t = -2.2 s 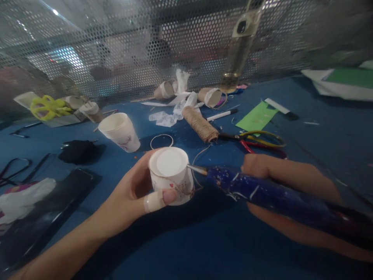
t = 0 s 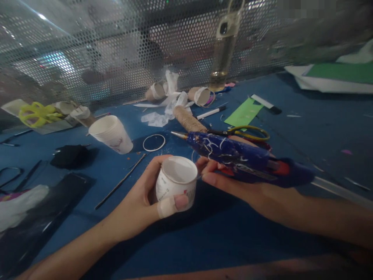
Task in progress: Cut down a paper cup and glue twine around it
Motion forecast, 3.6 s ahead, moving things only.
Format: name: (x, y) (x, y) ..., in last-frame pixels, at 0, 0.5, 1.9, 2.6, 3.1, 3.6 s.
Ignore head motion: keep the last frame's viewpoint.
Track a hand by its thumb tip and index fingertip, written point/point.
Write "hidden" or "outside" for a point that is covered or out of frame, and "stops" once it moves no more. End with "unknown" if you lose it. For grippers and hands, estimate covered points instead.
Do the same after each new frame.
cut-down white paper cup: (177, 183) (180, 186) (182, 189) (182, 187) (181, 177) (174, 172)
blue hot glue gun: (245, 159) (246, 157) (237, 155) (235, 152) stops
strand of jute twine: (199, 176) (202, 176) (204, 176) (201, 169) (200, 164) (193, 161)
left hand: (191, 195)/(180, 165) (188, 200)/(185, 169) (186, 200)/(192, 165) (185, 187)/(185, 157) (189, 186)/(179, 158) (181, 170)/(179, 153)
right hand: (201, 174)/(205, 174) (205, 175)/(202, 174) (205, 174)/(207, 171) (201, 169)/(204, 171) (200, 166)/(204, 167) (201, 168)/(199, 163)

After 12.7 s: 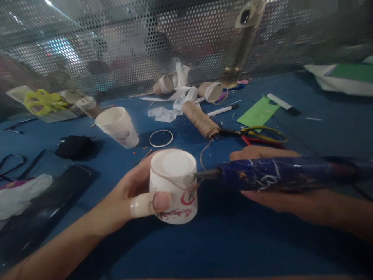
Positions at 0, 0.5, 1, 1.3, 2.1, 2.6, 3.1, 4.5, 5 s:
cut-down white paper cup: (174, 185) (183, 179) (184, 176) (183, 176) (183, 175) (182, 175) (183, 175) (190, 181) (194, 185)
blue hot glue gun: (288, 173) (279, 160) (272, 165) (281, 165) (285, 168) (274, 160) (266, 154) (260, 154) (261, 155)
strand of jute twine: (197, 184) (207, 176) (211, 179) (210, 177) (210, 174) (210, 171) (211, 172) (215, 180) (218, 177)
left hand: (170, 196)/(184, 162) (194, 186)/(190, 160) (199, 184)/(189, 157) (200, 184)/(187, 156) (200, 180)/(184, 154) (198, 182)/(186, 157) (198, 187)/(188, 160) (201, 203)/(195, 165) (203, 211)/(200, 169)
right hand: (235, 183)/(251, 188) (219, 187)/(217, 169) (215, 192)/(220, 170) (216, 187)/(227, 171) (222, 171)/(233, 169) (221, 172)/(224, 164) (216, 171)/(228, 174) (213, 175)/(228, 176) (213, 178)/(225, 173)

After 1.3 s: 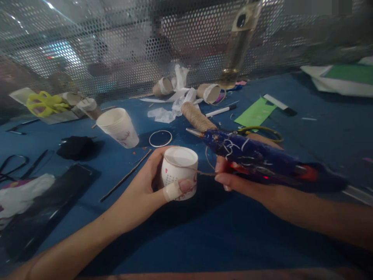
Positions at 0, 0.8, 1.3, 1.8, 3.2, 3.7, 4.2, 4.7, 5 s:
cut-down white paper cup: (180, 173) (179, 172) (179, 172) (179, 172) (187, 178) (190, 181) (191, 183) (182, 177) (180, 173)
blue hot glue gun: (268, 161) (271, 164) (263, 157) (254, 151) (249, 151) (250, 152) (251, 154) (250, 155) (256, 157)
strand of jute twine: (205, 173) (205, 171) (205, 168) (206, 169) (210, 176) (212, 174) (213, 173) (204, 165) (199, 164)
left hand: (195, 180)/(184, 155) (195, 176)/(182, 153) (193, 178)/(183, 155) (194, 183)/(185, 158) (196, 197)/(192, 163) (198, 205)/(195, 166) (200, 205)/(197, 168) (189, 183)/(191, 160) (186, 170)/(187, 155)
right hand: (210, 182)/(221, 168) (215, 168)/(225, 165) (215, 169)/(218, 162) (209, 167)/(222, 171) (206, 170)/(221, 173) (207, 173)/(219, 170) (208, 175)/(221, 173) (212, 173)/(213, 168) (214, 172)/(207, 167)

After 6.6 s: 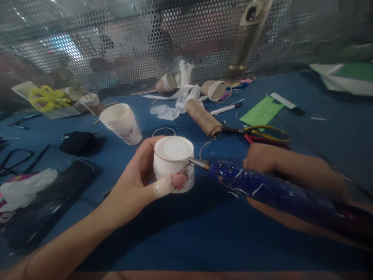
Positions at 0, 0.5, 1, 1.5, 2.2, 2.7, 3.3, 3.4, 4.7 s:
cut-down white paper cup: (174, 163) (174, 163) (173, 164) (172, 164) (172, 166) (172, 168) (184, 172) (185, 173) (190, 175)
blue hot glue gun: (286, 196) (286, 196) (286, 195) (287, 192) (289, 192) (288, 178) (286, 160) (287, 159) (274, 149)
strand of jute twine: (192, 163) (193, 163) (192, 163) (194, 163) (196, 164) (196, 165) (208, 161) (210, 163) (217, 169)
left hand: (185, 177)/(175, 145) (183, 177)/(176, 144) (183, 178)/(175, 143) (181, 176)/(177, 142) (175, 177)/(177, 141) (170, 178)/(175, 143) (188, 183)/(186, 150) (191, 183)/(188, 152) (205, 186)/(193, 156)
right hand: (246, 179)/(259, 192) (242, 179)/(260, 193) (246, 179)/(259, 190) (248, 184)/(262, 183) (245, 184)/(266, 189) unknown

